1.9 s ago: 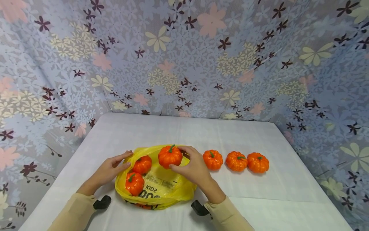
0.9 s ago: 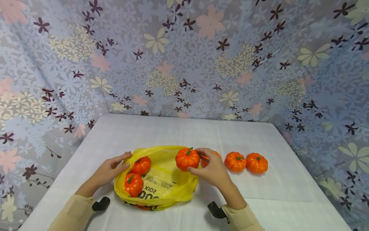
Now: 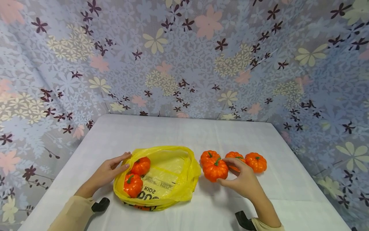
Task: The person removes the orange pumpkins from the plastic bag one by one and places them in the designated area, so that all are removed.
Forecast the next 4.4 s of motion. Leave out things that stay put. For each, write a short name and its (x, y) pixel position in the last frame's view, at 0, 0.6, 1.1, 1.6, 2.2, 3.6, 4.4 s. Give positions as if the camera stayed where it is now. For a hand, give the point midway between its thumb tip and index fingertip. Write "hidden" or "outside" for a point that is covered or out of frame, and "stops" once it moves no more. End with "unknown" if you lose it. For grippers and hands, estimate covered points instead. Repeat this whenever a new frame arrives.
small orange pumpkin: (215, 170) (236, 180) (255, 187) (262, 190) stops
right hand: (223, 169) (244, 179) (262, 187) (269, 190) (271, 190) (246, 158) (206, 162)

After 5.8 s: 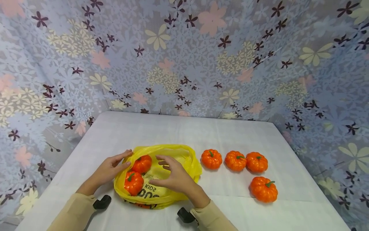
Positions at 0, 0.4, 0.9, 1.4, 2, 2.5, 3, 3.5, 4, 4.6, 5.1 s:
small orange pumpkin: (134, 183) (134, 183) (134, 183) (133, 185) (133, 187) (135, 186) (141, 181) (155, 170) (172, 165) (196, 169) (218, 174)
right hand: (157, 167) (146, 174) (141, 181) (140, 184) (141, 186) (144, 185) (152, 179) (166, 168) (182, 165) (207, 170) (227, 175)

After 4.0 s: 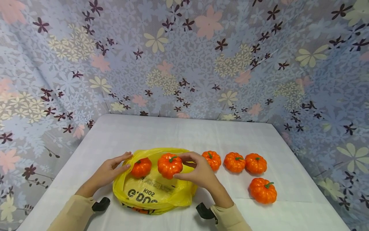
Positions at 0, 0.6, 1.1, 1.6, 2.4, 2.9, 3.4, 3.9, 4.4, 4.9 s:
small orange pumpkin: (170, 166) (194, 169) (216, 174) (235, 180) (238, 185) stops
right hand: (181, 166) (205, 170) (225, 176) (244, 182) (246, 189) (246, 192) (245, 185) (234, 170) (219, 166) (200, 166)

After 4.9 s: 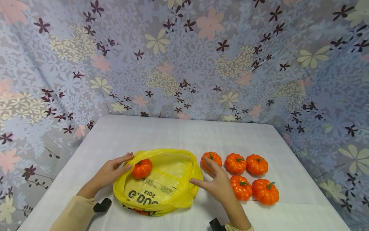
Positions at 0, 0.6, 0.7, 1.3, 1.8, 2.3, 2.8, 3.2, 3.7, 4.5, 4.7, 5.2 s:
small orange pumpkin: (142, 169) (142, 169) (142, 169) (142, 169) (142, 169) (142, 169) (142, 169) (142, 170) (142, 172) (159, 172) (175, 171) (205, 178)

